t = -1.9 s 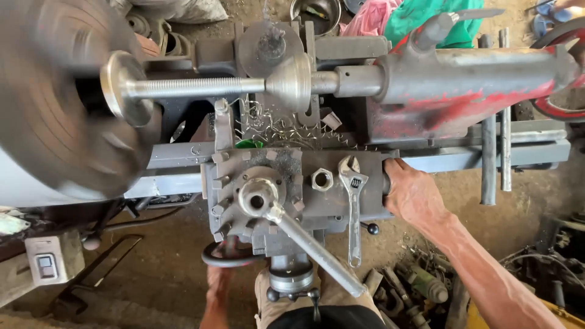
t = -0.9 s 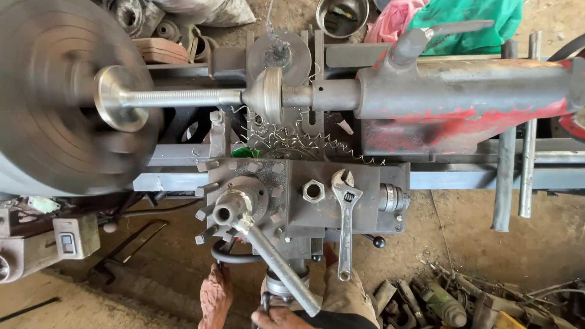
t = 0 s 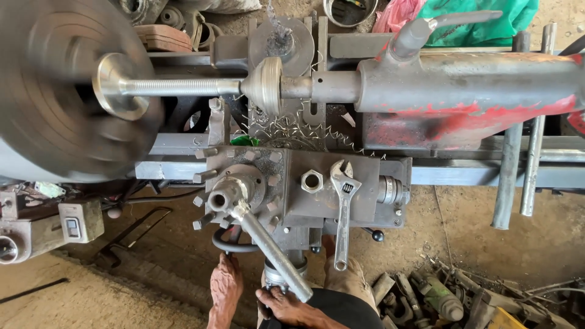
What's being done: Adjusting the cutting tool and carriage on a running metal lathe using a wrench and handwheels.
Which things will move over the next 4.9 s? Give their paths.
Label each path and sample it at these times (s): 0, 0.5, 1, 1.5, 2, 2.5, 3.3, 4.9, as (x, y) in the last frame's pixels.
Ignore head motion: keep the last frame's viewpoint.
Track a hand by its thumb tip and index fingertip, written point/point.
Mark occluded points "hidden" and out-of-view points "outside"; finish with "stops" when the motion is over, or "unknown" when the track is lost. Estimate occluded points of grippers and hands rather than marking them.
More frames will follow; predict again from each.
cross-slide crank with silver dial: (283, 280) (282, 279) (284, 283) (285, 278) (287, 282) (289, 275) (291, 271) (295, 275)
left hand: (232, 261)/(230, 259) (259, 285)/(247, 290) (289, 292)/(289, 285) (291, 290)/(287, 282) (295, 294)/(288, 290) (298, 287)/(291, 291) (295, 283)/(289, 291) (300, 287)/(292, 288)
right hand: (262, 299)/(260, 300) (305, 321)/(303, 306) (368, 251)/(381, 237) (364, 225)/(372, 224) (375, 219)/(377, 221) (370, 222)/(369, 223) (379, 215)/(372, 217) (369, 225)/(361, 223)

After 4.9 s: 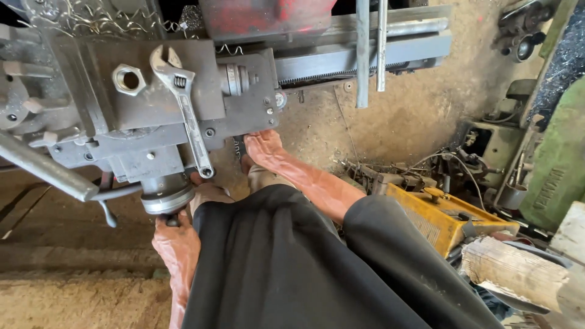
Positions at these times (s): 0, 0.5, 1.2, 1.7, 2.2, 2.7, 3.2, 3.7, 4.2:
cross-slide crank with silver dial: (168, 203) (168, 202) (166, 202) (169, 202) (165, 200) (164, 199) (164, 200) (161, 202) (156, 201)
left hand: (180, 213)/(174, 217) (180, 212)/(173, 215) (178, 213)/(171, 215) (177, 214)/(169, 216) (175, 213)/(166, 213) (174, 214)/(164, 214) (177, 210)/(166, 216) (175, 211)/(156, 218) (168, 215)/(159, 215)
right hand: (255, 139)/(249, 139) (257, 143)/(260, 138) (244, 141)/(251, 134) (245, 140)/(248, 133) (241, 142)/(241, 128) (241, 142)/(239, 126) (248, 143)/(242, 133) (242, 142)/(243, 131) (235, 144)/(231, 129)

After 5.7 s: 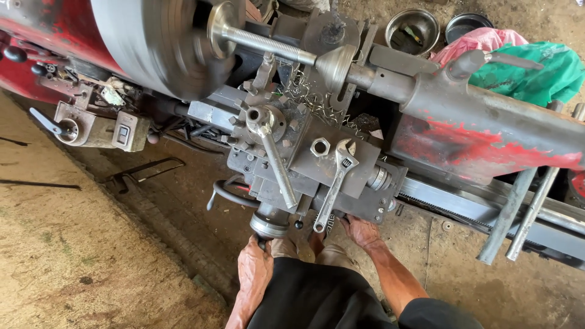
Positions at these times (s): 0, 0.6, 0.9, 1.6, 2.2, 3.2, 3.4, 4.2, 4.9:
cross-slide crank with silver dial: (268, 227) (266, 226) (265, 226) (262, 226) (260, 225) (257, 224) (256, 224) stops
left hand: (268, 244)/(261, 241) (266, 243)/(259, 240) (266, 242)/(257, 239) (263, 242)/(254, 239) (260, 241)/(253, 237) (257, 239)/(249, 237) (256, 239)/(247, 236) (253, 239)/(246, 235) (250, 238)/(243, 235)
right hand: (339, 221)/(342, 208) (338, 220)/(339, 208) (337, 220)/(339, 209) (335, 221)/(339, 210) (334, 220)/(337, 212) (336, 223)/(328, 209) (331, 221)/(332, 205) (334, 219)/(327, 206) (324, 218)/(332, 205)

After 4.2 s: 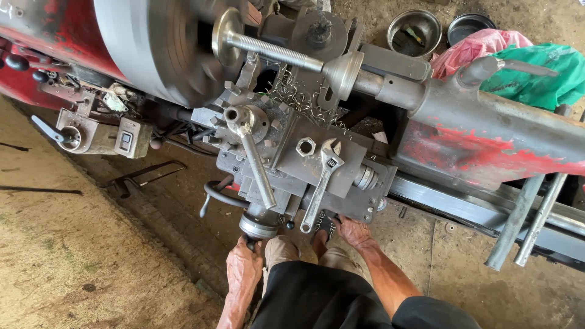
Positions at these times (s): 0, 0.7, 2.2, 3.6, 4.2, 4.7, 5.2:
cross-slide crank with silver dial: (258, 228) (255, 227) (250, 226) (242, 227) (237, 230) stops
left hand: (257, 244)/(250, 241) (254, 244)/(246, 240) (250, 242)/(241, 238) (243, 258)/(250, 255) (66, 119)/(46, 132) (72, 129)/(59, 144) (178, 224)/(179, 219)
right hand: (338, 223)/(331, 209) (328, 222)/(335, 208) (325, 220)/(333, 211) (321, 224)/(329, 218) (342, 286)/(348, 288) (379, 298)/(380, 304) outside

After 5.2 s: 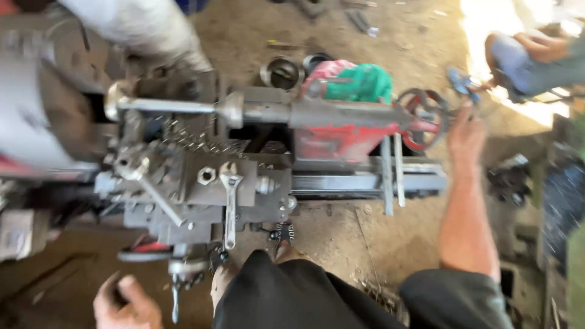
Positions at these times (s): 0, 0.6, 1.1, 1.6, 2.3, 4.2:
cross-slide crank with silver dial: (186, 271) (186, 271) (186, 271) (186, 271) (200, 270) (200, 266)
left hand: (122, 278)/(121, 275) (223, 220)/(217, 214) (195, 218)/(187, 216) (163, 254)/(150, 255) (191, 286)/(189, 279) (204, 274)/(196, 253)
right hand: (465, 109)/(464, 109) (436, 122)/(441, 124) (430, 72)/(446, 100) (457, 130)/(438, 150) (467, 131)/(461, 129) (384, 158)/(390, 167)

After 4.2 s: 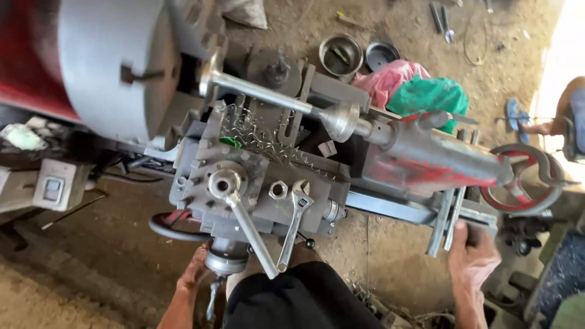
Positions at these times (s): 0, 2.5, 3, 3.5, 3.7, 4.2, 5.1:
steel hex nut: (278, 190) (278, 190) (278, 190) (278, 190) (278, 190) (294, 189) (296, 103)
red and black carriage handwheel: (180, 226) hidden hidden hidden (211, 243) stops
red spoked tailstock handwheel: (521, 180) (521, 180) (532, 192) (512, 179) (517, 183) (524, 182) (529, 188)
right hand: (471, 229)/(471, 237) (481, 230)/(477, 229) (557, 218)/(537, 216) (536, 180)/(531, 165) (482, 220)/(472, 219) (558, 200)/(546, 196) (437, 263)/(431, 261)

